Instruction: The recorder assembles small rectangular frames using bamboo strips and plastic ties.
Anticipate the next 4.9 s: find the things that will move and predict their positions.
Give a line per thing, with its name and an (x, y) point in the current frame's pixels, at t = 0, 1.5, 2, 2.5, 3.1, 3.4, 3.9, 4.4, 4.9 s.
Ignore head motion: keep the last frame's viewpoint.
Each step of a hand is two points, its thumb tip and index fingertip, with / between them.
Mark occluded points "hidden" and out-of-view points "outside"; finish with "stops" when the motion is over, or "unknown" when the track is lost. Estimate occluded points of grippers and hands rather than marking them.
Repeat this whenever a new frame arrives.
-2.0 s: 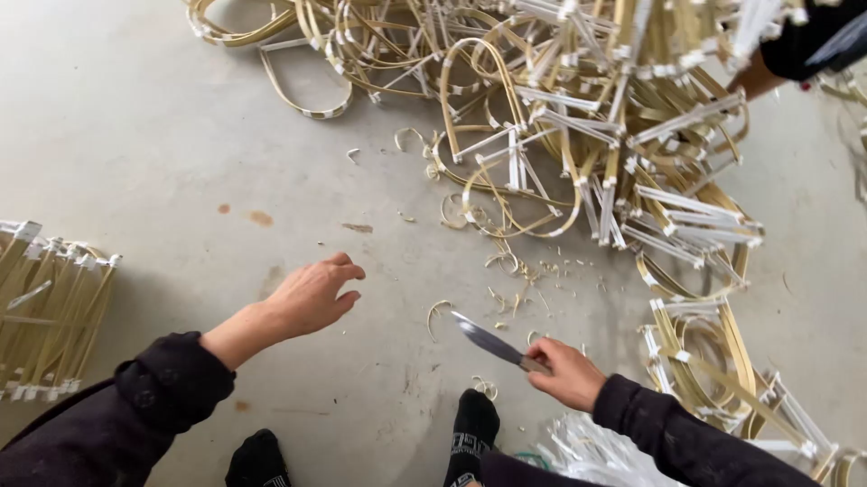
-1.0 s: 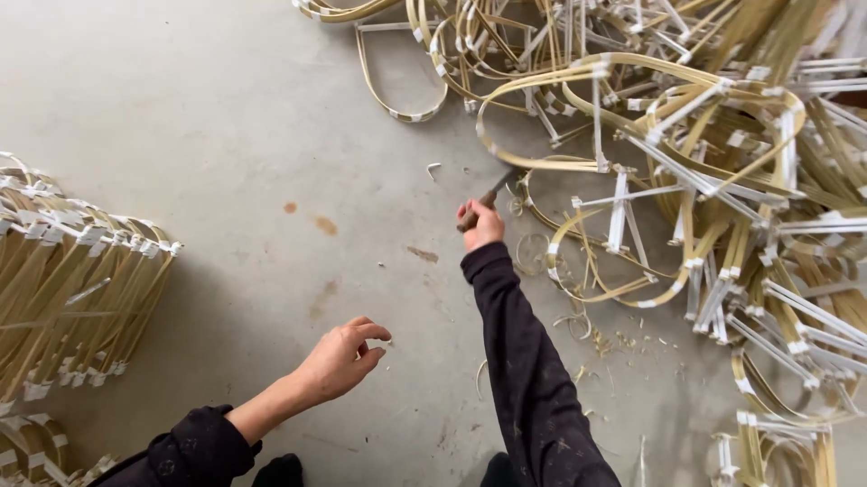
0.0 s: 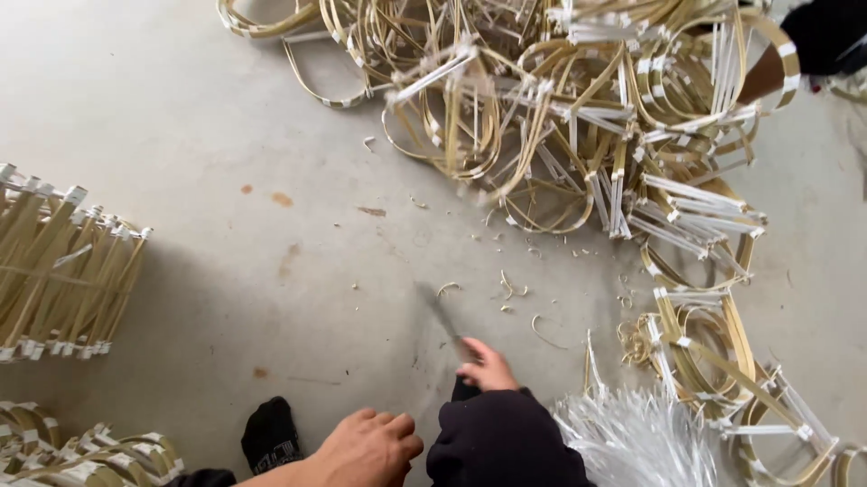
knife with wooden handle: (450, 327) (495, 368) (584, 353) stops
white plastic tie strip: hidden hidden hidden hidden hidden hidden hidden (622, 402) (512, 289)
right hand: (465, 366)/(465, 338) (543, 397)/(562, 381) (606, 395)/(622, 381) (653, 413)/(661, 409) (652, 399)/(656, 397) (639, 393)/(642, 393) (619, 415)/(626, 398) (619, 395)/(622, 396) (521, 283)/(515, 283)

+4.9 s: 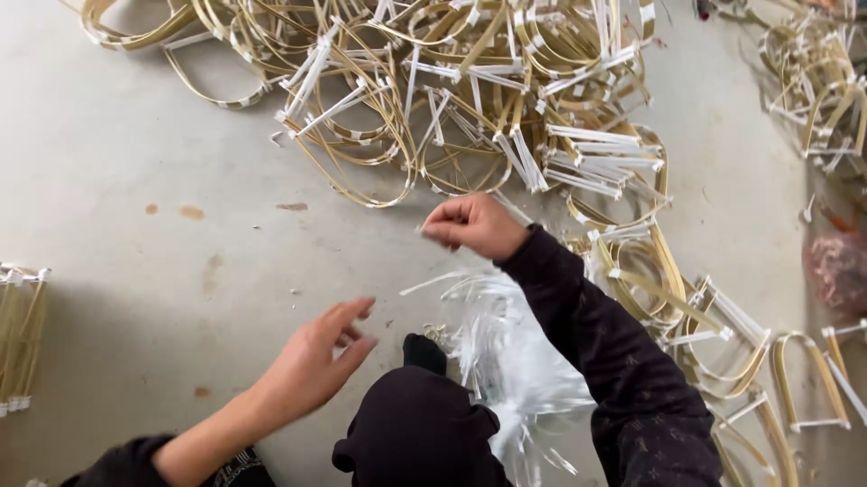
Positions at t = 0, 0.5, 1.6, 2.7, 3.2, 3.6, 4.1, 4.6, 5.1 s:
white plastic tie strip: (428, 235) (454, 238) (209, 222) (351, 235) (326, 217) (310, 212) (305, 217) (272, 211) (272, 211)
U-shaped bamboo frame: hidden hidden hidden (362, 141) (289, 158) (323, 218) (324, 248) (314, 240) (301, 241)
U-shaped bamboo frame: hidden hidden hidden hidden hidden hidden (380, 141) (375, 151) (297, 208)
left hand: (374, 345)/(375, 300) (450, 277)/(459, 280) (222, 110)/(238, 112) (280, 277)/(286, 284) (270, 259)/(276, 274) (259, 254)/(269, 266) (262, 261)/(267, 270) (297, 284)/(287, 255) (264, 256)/(268, 260)
right hand: (435, 226)/(431, 229) (478, 269)/(468, 254) (565, 387)/(567, 373) (432, 192)/(414, 181) (365, 167)/(359, 154) (357, 159)/(346, 171) (361, 201)/(367, 202) (354, 195)/(354, 182) (356, 207)/(350, 212)

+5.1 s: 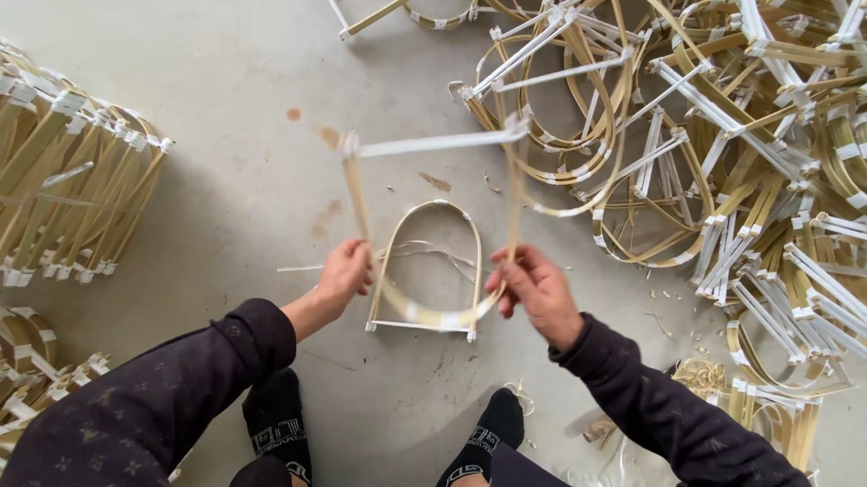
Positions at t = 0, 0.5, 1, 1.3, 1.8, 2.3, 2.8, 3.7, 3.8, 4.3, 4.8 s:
U-shaped bamboo frame: (436, 227) (429, 269) (436, 289) (436, 289) hidden hidden hidden hidden hidden hidden hidden
U-shaped bamboo frame: (569, 135) (540, 159) (519, 250) (424, 292) stops
U-shaped bamboo frame: hidden hidden hidden (535, 104) (523, 120) (496, 169) (464, 249) (503, 252) (499, 255) (483, 276) (479, 282)
U-shaped bamboo frame: hidden hidden hidden (536, 94) (519, 111) (464, 165) (448, 244) (480, 248) (475, 252) (456, 273) (450, 288)
left hand: (371, 248)/(370, 246) (379, 261)/(374, 247) (381, 255)/(375, 248) (378, 258)/(375, 251) (394, 265)/(374, 222) (457, 138)/(477, 121) (487, 258)/(487, 241) (487, 291)/(507, 226) (481, 261)/(495, 231) (480, 262)/(479, 238) (469, 300)/(474, 284)
right hand: (507, 267)/(494, 262) (551, 243)/(544, 224) (580, 220)/(578, 195) (496, 186)/(500, 167) (582, 126)/(592, 118) (531, 181)/(526, 155) (498, 227)/(483, 202) (502, 257)/(485, 217) (490, 270)/(477, 233) (471, 284)/(461, 245) (502, 312)/(500, 263)

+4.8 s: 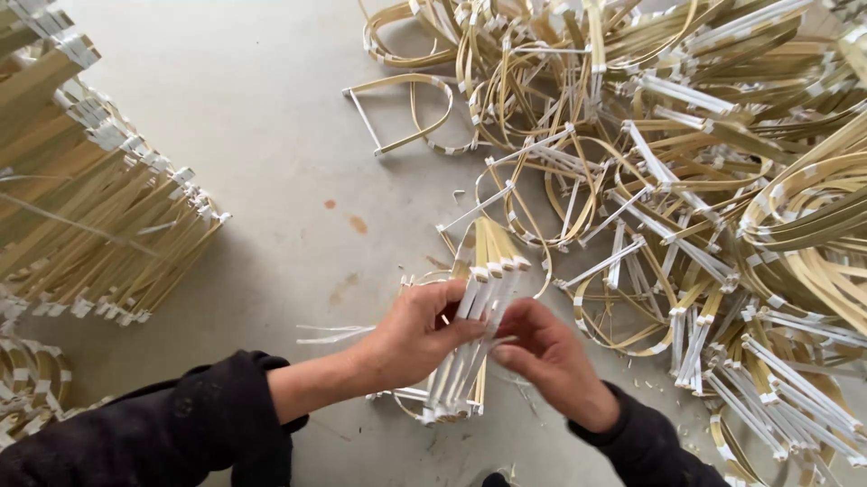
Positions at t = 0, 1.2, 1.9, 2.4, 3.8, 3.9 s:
U-shaped bamboo frame: (485, 318) (564, 331) (436, 326) (435, 329) hidden hidden
U-shaped bamboo frame: (466, 314) (389, 192) (377, 236) (431, 336) (439, 337) (439, 337)
U-shaped bamboo frame: (496, 241) (496, 241) (496, 241) (493, 241) (443, 345) (443, 345)
left hand: (478, 326)/(481, 317) (385, 255)/(383, 244) (384, 331)/(412, 321) (439, 406)/(470, 373) (399, 312)/(398, 281) (397, 296)/(397, 267)
right hand: (501, 348)/(500, 313) (557, 413)/(570, 397) (430, 273)/(430, 261) (541, 280)/(549, 270) (544, 257)/(545, 235) (549, 245)/(555, 231)

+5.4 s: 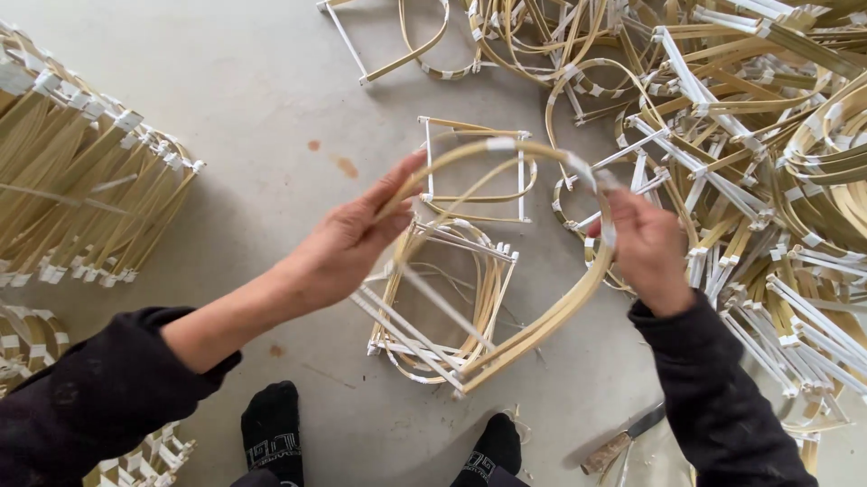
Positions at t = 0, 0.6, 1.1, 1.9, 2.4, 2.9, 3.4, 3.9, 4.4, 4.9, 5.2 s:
bunch of U-shaped bamboo frames: (481, 264) (447, 220) (466, 305) (454, 302) (452, 296) (452, 296) hidden hidden hidden hidden hidden
U-shaped bamboo frame: (477, 165) (477, 165) (477, 165) (477, 165) (472, 142) (544, 153) (439, 316) (441, 315) (441, 315) (441, 315) hidden
U-shaped bamboo frame: (471, 179) (471, 179) (471, 179) (471, 179) (471, 179) (471, 179) (471, 179) (479, 183) (505, 228) (468, 340) (459, 310)
left hand: (408, 219)/(420, 152) (391, 220)/(384, 177) (382, 288)/(394, 279) (406, 286)/(397, 247) (395, 287)/(387, 247) (379, 231)/(376, 217) (398, 290)/(401, 253) (401, 260)/(396, 229) (381, 236)/(398, 218) (386, 300)/(407, 289) (387, 276)/(399, 241)
right hand: (608, 199)/(586, 195) (521, 217)/(493, 222) (543, 332)/(529, 324) (532, 314)/(522, 293) (493, 202)/(486, 177) (560, 212)/(572, 197) (550, 252)/(541, 223) (510, 227)/(511, 225) (588, 284)/(564, 274) (543, 337)/(539, 314) (566, 287)/(564, 265)

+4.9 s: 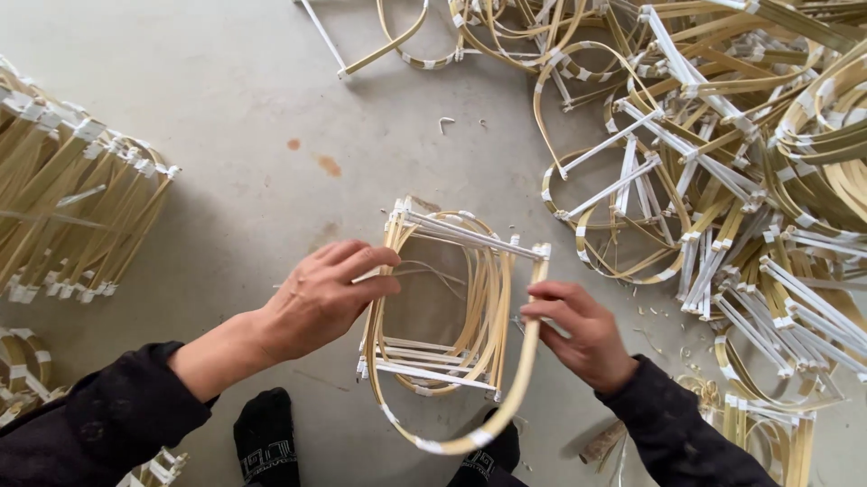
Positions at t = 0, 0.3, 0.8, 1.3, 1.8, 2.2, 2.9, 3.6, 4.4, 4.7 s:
white plastic tie strip: (423, 268) (423, 268) (423, 268) (423, 268) (423, 268) (423, 268) (423, 268) (373, 274) (378, 277) (387, 282)
U-shaped bamboo frame: (458, 331) (449, 302) stops
left hand: (374, 295)/(395, 283) (375, 270)/(386, 234) (401, 257)/(379, 221) (387, 262)/(391, 255) (364, 273)/(360, 270) (358, 275)/(352, 272) (351, 302)/(357, 293) (343, 274)/(350, 273) (352, 279)/(356, 274) (365, 300)/(387, 288)
right hand: (532, 326)/(528, 303) (555, 274)/(553, 253) (541, 282)/(527, 265) (539, 311)/(505, 307) (452, 383)/(444, 365) (457, 394)/(446, 380) (453, 363)/(436, 353) (423, 271)/(421, 272) (422, 293)/(421, 289) (424, 308)/(421, 302)

